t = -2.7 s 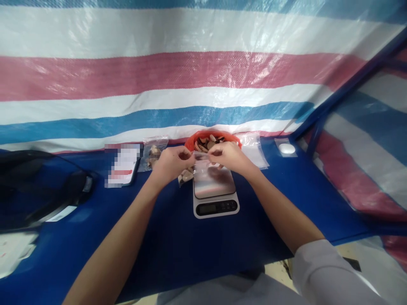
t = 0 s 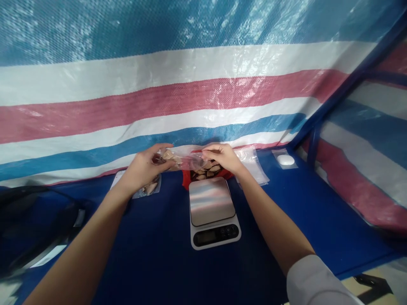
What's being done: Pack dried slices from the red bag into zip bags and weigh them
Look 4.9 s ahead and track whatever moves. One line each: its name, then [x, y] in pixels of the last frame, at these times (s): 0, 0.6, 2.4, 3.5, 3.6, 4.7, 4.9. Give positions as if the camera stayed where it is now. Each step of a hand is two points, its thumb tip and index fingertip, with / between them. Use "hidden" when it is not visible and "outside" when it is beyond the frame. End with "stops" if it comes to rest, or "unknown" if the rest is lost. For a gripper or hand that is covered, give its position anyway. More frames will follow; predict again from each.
clear zip bag (with dried slices): [182, 158] [185, 158] [185, 152] [186, 147] [187, 147] [183, 147] [183, 146]
left hand: [176, 162]/[173, 147] [178, 153]/[176, 150] [177, 144]/[175, 148] [175, 136]/[176, 143] [178, 137]/[178, 143] [172, 140]/[171, 145] [170, 139]/[170, 144]

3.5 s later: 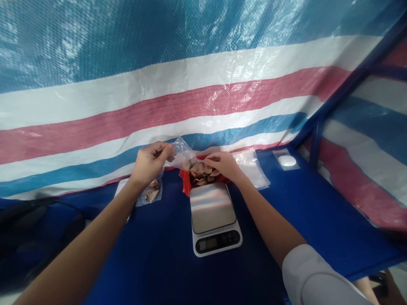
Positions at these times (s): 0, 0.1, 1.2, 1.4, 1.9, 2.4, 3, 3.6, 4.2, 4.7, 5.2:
clear zip bag (with dried slices): [184, 155] [186, 156] [181, 155] [181, 155] [179, 155] [181, 155] [178, 169] [193, 192] [192, 208] [206, 207] [211, 204]
left hand: [173, 147]/[174, 152] [176, 147]/[177, 152] [170, 151]/[170, 154] [168, 150]/[169, 154] [165, 150]/[166, 154] [165, 152]/[168, 155] [168, 172]/[165, 163] [182, 189]/[181, 188] [192, 195]/[191, 185] [203, 196]/[202, 194] [212, 187]/[209, 187]
right hand: [204, 161]/[202, 164] [203, 161]/[202, 164] [201, 162]/[200, 165] [203, 160]/[202, 163] [203, 159]/[202, 162] [204, 158]/[203, 161] [199, 160]/[199, 161] [209, 181]/[209, 173] [210, 194]/[210, 188] [219, 192]/[218, 182] [225, 189]/[223, 179]

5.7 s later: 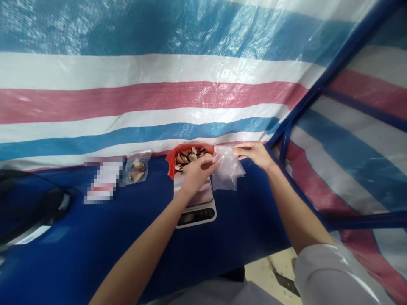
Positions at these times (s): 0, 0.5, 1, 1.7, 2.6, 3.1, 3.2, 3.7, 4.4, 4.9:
clear zip bag (with dried slices): [226, 168] [232, 158] [232, 160] stops
left hand: [219, 165]/[217, 164] [235, 174]/[237, 172] [235, 178]/[234, 177] [232, 182]/[232, 176] [216, 181]/[216, 176] [162, 189]/[165, 178] [164, 192]/[166, 179] [168, 193]/[167, 180] [168, 193]/[167, 182] [150, 174]/[151, 166]
right hand: [233, 151]/[232, 148] [233, 146]/[233, 143] [237, 149]/[234, 144] [224, 161]/[218, 155] [229, 173]/[222, 168] [219, 184]/[216, 176] [219, 185]/[215, 176] stops

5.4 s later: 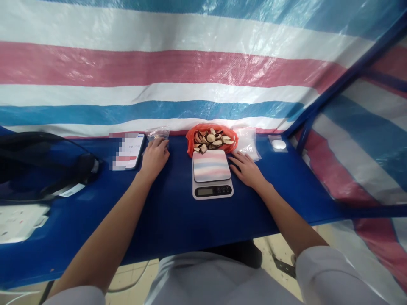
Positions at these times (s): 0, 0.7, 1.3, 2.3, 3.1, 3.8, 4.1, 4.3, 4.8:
clear zip bag (with dried slices): [158, 140] [171, 145] [184, 150] [200, 154] [204, 159] [203, 161] [204, 159] [203, 160] [198, 154]
right hand: [231, 165]/[228, 158] [233, 162]/[229, 155] [217, 157]/[210, 150] [214, 143]/[209, 135] [212, 148]/[212, 145] [211, 153]/[209, 145] [210, 154]/[209, 153] [210, 154]/[209, 155] [207, 146]/[207, 146]

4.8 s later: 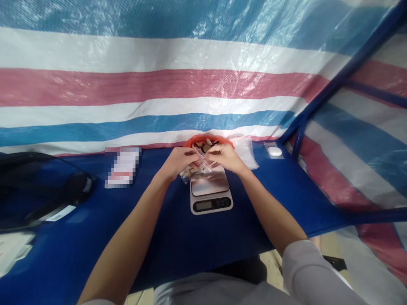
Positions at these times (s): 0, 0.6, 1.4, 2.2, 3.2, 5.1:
clear zip bag (with dried slices): [195, 167] [193, 165] [194, 164] [195, 165] [198, 161] [200, 153]
left hand: [201, 158]/[202, 160] [197, 157]/[197, 160] [205, 154]/[202, 158] [203, 156]/[200, 160] [201, 153]/[196, 161] [206, 163]/[203, 144]

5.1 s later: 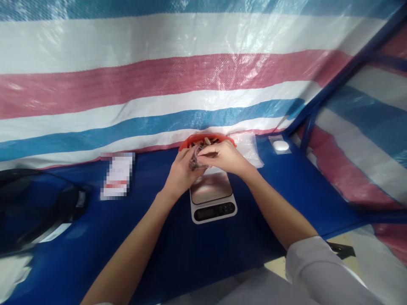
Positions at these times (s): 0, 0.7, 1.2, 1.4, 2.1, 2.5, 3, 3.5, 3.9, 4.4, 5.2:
clear zip bag (with dried slices): [198, 158] [194, 150] [190, 142] [189, 139] [189, 139] [187, 133] [187, 134] [186, 127] [183, 128] [187, 129] [181, 130]
left hand: [206, 167]/[201, 146] [192, 160]/[184, 153] [186, 145]/[182, 140] [184, 140]/[182, 136] [182, 133]/[178, 129] [180, 120]/[179, 124] [175, 130]/[172, 131] [177, 120]/[175, 124] [170, 121]/[170, 125] [177, 122]/[173, 127] [170, 118]/[168, 124]
right hand: [200, 159]/[198, 161] [211, 142]/[208, 141] [206, 128]/[204, 127] [204, 134]/[203, 134] [204, 138]/[203, 138] [203, 135]/[202, 137] [205, 135]/[204, 138] [206, 130]/[205, 131] [199, 135]/[200, 138] [204, 134]/[204, 136] [201, 136]/[200, 137]

